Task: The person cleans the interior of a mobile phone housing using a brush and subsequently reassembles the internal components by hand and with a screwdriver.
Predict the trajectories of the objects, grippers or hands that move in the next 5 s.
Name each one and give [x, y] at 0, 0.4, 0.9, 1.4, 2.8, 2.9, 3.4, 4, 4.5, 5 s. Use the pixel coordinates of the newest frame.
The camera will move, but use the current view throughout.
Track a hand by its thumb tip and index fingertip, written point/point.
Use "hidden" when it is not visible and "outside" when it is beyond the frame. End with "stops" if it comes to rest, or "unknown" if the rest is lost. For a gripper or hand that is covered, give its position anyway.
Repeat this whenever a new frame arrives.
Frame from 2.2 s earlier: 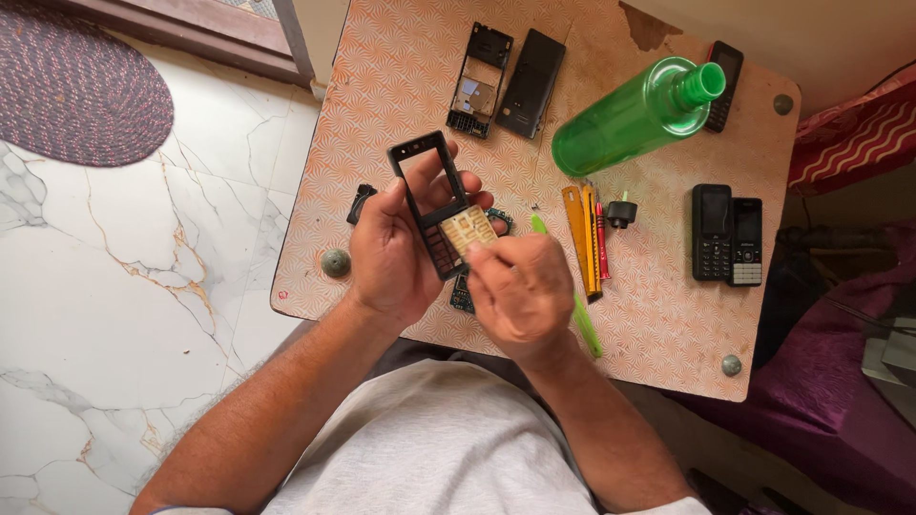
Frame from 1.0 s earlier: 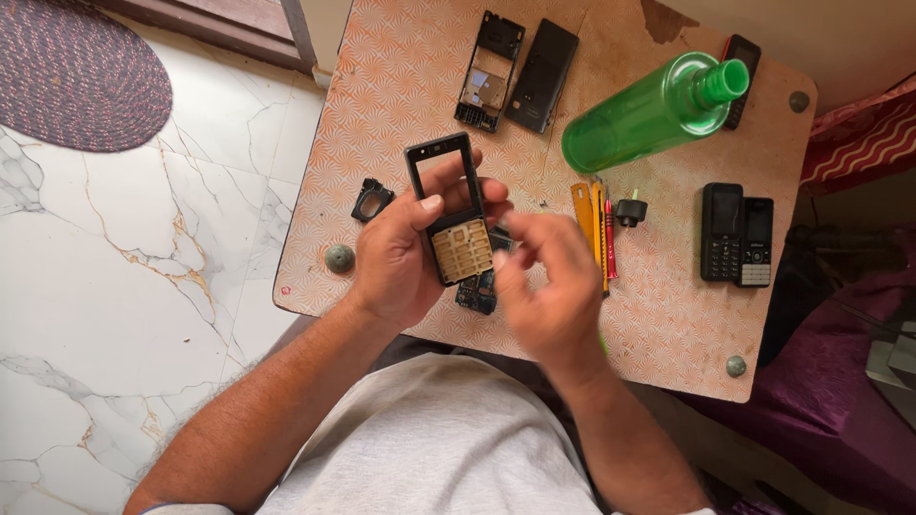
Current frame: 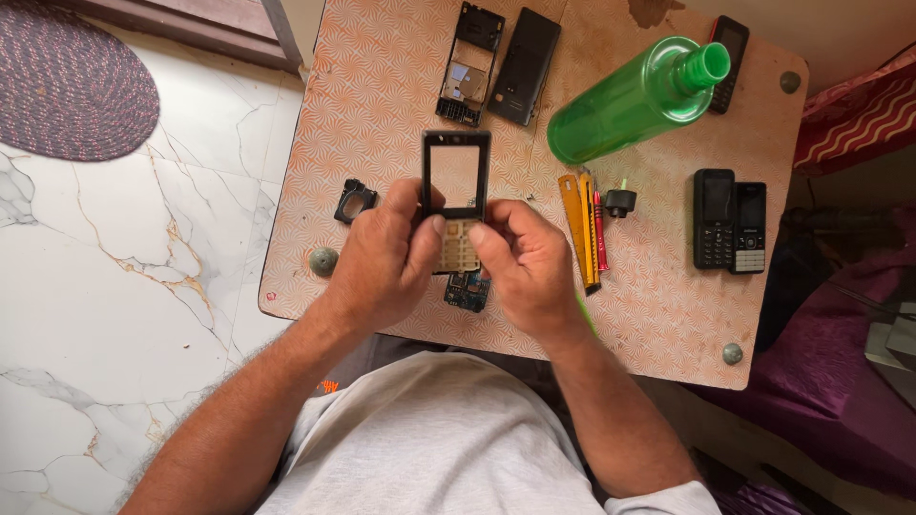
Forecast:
black phone front housing: [455, 205] [457, 194] [462, 192] [443, 178] [468, 201] [466, 201] [469, 207] [466, 197] [471, 197] [476, 197]
rubber phone keypad: [455, 246] [458, 239] [457, 236] [454, 218] [466, 246] [464, 247] [467, 254] [466, 245] [472, 245] [474, 247]
left hand: [435, 221]/[433, 201] [431, 258]/[437, 181] [431, 253]/[442, 180] [434, 235]/[431, 180] [435, 228]/[447, 219] [439, 228]/[448, 224] [438, 238]/[437, 230] [436, 231]/[442, 222] [440, 234]/[443, 228] [441, 233]/[448, 225]
right hand: [474, 232]/[469, 219] [483, 260]/[466, 215] [474, 252]/[463, 218] [465, 234]/[492, 179] [492, 257]/[483, 225] [489, 256]/[481, 225] [492, 260]/[481, 229] [493, 264]/[484, 239] [500, 261]/[490, 235] [503, 273]/[488, 246]

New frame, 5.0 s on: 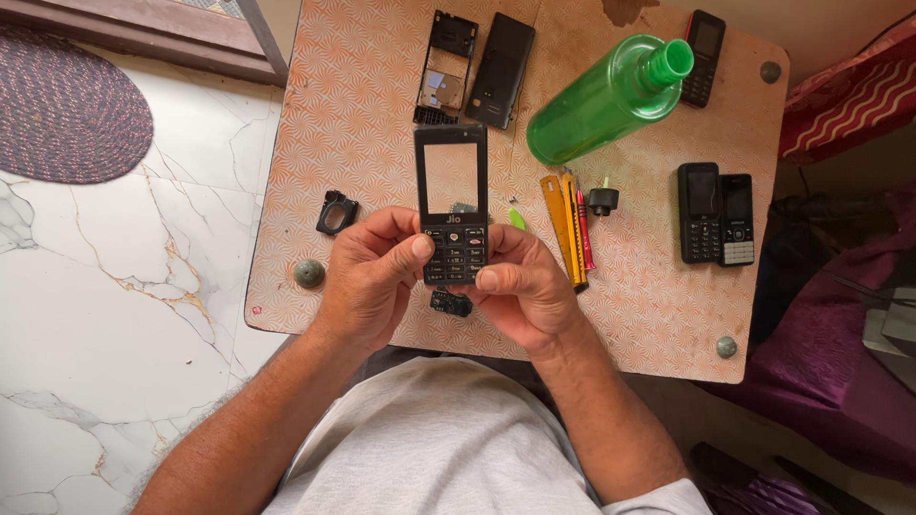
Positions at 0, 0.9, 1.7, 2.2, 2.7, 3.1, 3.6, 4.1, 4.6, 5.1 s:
black phone front housing: [454, 205] [448, 199] [443, 195] [451, 193] [465, 185] [479, 181] [487, 183] [474, 186] [475, 191] [457, 204]
rubber phone keypad: [455, 255] [452, 249] [452, 241] [458, 239] [464, 231] [467, 227] [471, 229] [464, 231] [465, 238] [458, 251]
left hand: [421, 242]/[429, 234] [414, 243]/[425, 232] [416, 232]/[437, 228] [431, 254]/[448, 234] [447, 264]/[456, 224] [440, 252]/[445, 221] [443, 260]/[444, 223] [428, 255]/[436, 217] [427, 254]/[435, 216] [421, 244]/[435, 217]
right hand: [484, 279]/[469, 253] [480, 278]/[465, 234] [486, 270]/[496, 221] [492, 268]/[504, 223] [493, 262]/[511, 223] [483, 265]/[500, 219] [488, 266]/[501, 220] [483, 268]/[496, 220] [487, 275]/[497, 224] [490, 279]/[492, 229]

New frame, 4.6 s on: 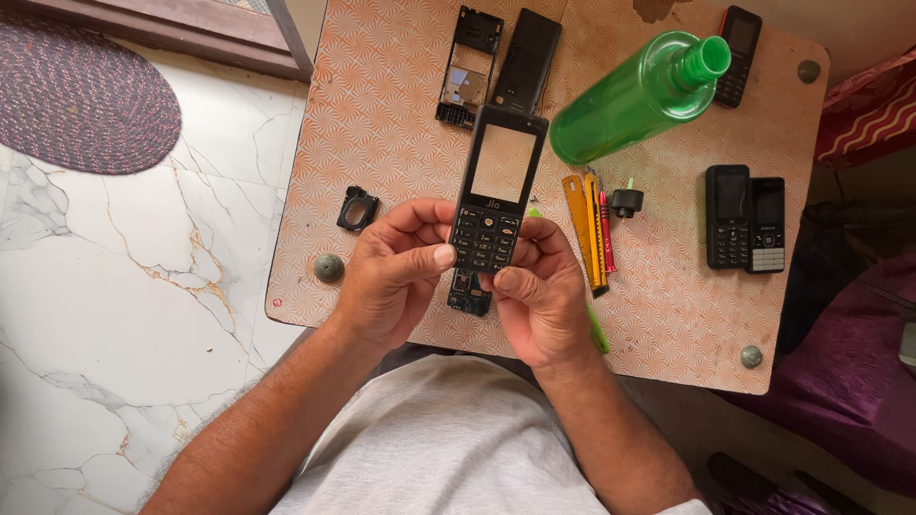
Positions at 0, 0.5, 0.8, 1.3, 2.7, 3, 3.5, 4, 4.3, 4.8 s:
black phone front housing: [497, 192] [478, 204] [477, 202] [472, 212] [473, 230] [478, 236] [488, 222] [480, 221] [480, 229] [471, 241]
rubber phone keypad: [485, 239] [478, 251] [476, 251] [469, 259] [472, 273] [475, 278] [484, 267] [473, 265] [473, 271] [471, 283]
left hand: [446, 254]/[456, 216] [441, 243]/[455, 217] [439, 243]/[454, 221] [433, 232]/[446, 214] [439, 238]/[447, 231] [441, 245]/[453, 241] [449, 247]/[465, 242] [438, 241]/[458, 236] [448, 241]/[467, 225] [442, 239]/[458, 238]
right hand: [506, 277]/[518, 225] [509, 281]/[513, 230] [507, 281]/[513, 229] [497, 290]/[501, 240] [511, 246]/[480, 239] [513, 250]/[488, 246] [525, 242]/[505, 234] [505, 281]/[493, 259] [506, 284]/[496, 266] [510, 292]/[495, 274]

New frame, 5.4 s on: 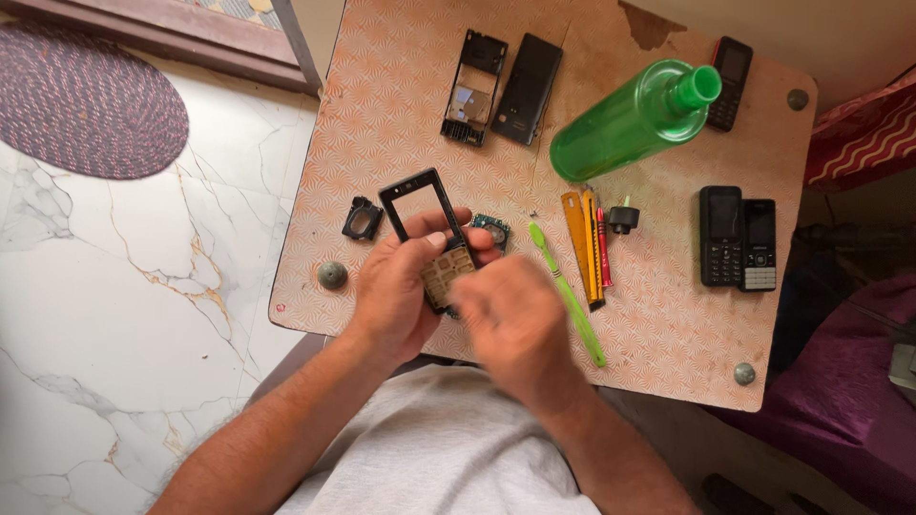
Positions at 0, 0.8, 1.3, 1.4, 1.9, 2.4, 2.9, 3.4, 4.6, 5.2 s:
black phone front housing: [432, 240] [441, 236] [453, 205] [444, 180] [417, 152] stops
rubber phone keypad: [449, 275] [459, 272] [466, 242] [457, 215] [425, 184] stops
small black plastic speaker frame: [362, 219] [362, 219] [362, 219] [362, 219] [362, 219] [362, 219] [362, 219] [362, 219] [437, 248] [534, 269]
left hand: [441, 235]/[464, 210] [454, 279]/[454, 198] [424, 234]/[414, 186] [375, 200]/[361, 159] [389, 204]/[390, 185] [399, 220]/[392, 150] [402, 176]/[423, 233] [437, 266]/[419, 229] [441, 263]/[421, 233] [507, 292]/[467, 220]
right hand: [459, 291]/[462, 286] [482, 284]/[471, 256] [495, 239]/[496, 216] [492, 215]/[492, 194] [452, 174]/[458, 175] [536, 189]/[466, 201] [438, 288]/[427, 270] [556, 275]/[567, 254] [508, 282]/[517, 257] [540, 271]/[538, 245]

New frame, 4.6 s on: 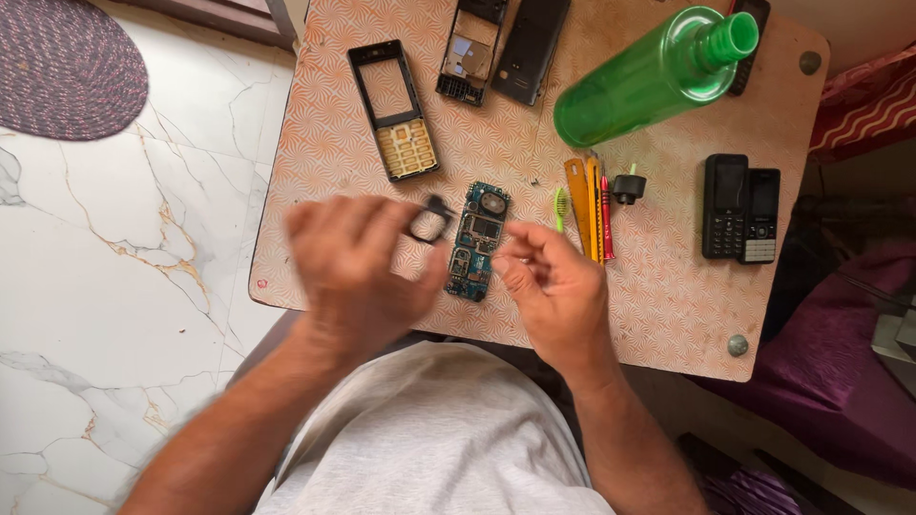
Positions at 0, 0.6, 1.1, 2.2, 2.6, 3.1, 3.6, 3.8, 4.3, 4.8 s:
small black plastic speaker frame: [428, 222] [530, 242] [529, 251] [505, 263] [490, 254] [486, 259] [493, 267] stops
green toothbrush: [560, 222] [560, 222] [560, 222] [560, 222] [568, 270] [568, 280] [552, 281] [556, 279] [552, 292] [557, 309]
left hand: [432, 238]/[411, 206] [501, 268]/[460, 191] [490, 267]/[485, 228] [492, 306]/[508, 232] [481, 295]/[494, 224] [479, 295]/[490, 227] [481, 300]/[492, 234] [480, 298]/[492, 232] [486, 301]/[492, 232] [491, 302]/[499, 233]
right hand: [503, 257]/[512, 231] [535, 245]/[533, 217] [533, 271]/[540, 261] [541, 270]/[557, 261] [553, 283]/[580, 269] [583, 286]/[585, 269] [561, 288]/[557, 268] [567, 283]/[566, 265] [567, 299]/[562, 279] [579, 315]/[569, 301]

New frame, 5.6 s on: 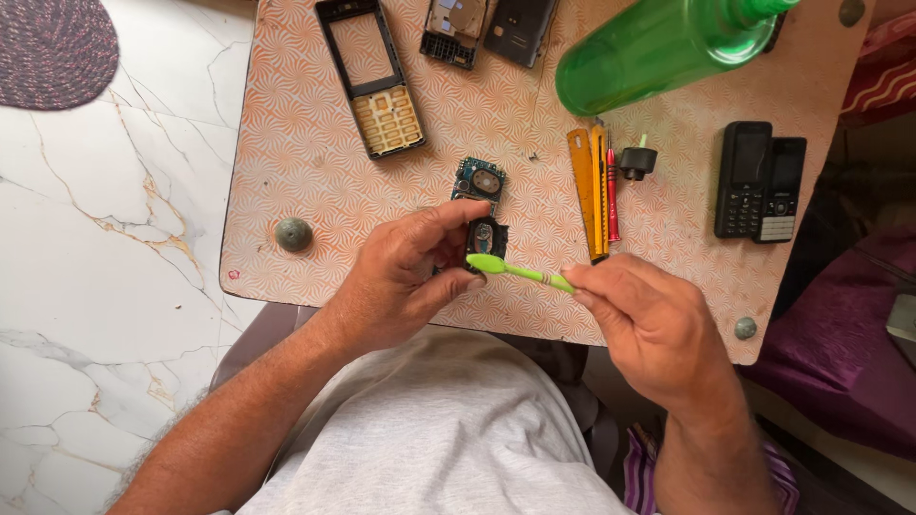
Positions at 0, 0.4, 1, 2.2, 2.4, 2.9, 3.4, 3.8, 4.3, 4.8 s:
green toothbrush: [561, 283] [562, 283] [572, 289] [590, 254] [584, 262] [548, 280] [570, 281] [562, 287] [568, 285] [579, 271]
right hand: [573, 296]/[569, 272] [573, 299]/[572, 276] [601, 295]/[593, 277] [606, 271]/[602, 254] [601, 275]/[600, 254] [567, 290]/[563, 271] [582, 297]/[577, 278] [582, 298]/[577, 279] [582, 296]/[576, 272] [591, 282]/[584, 259]

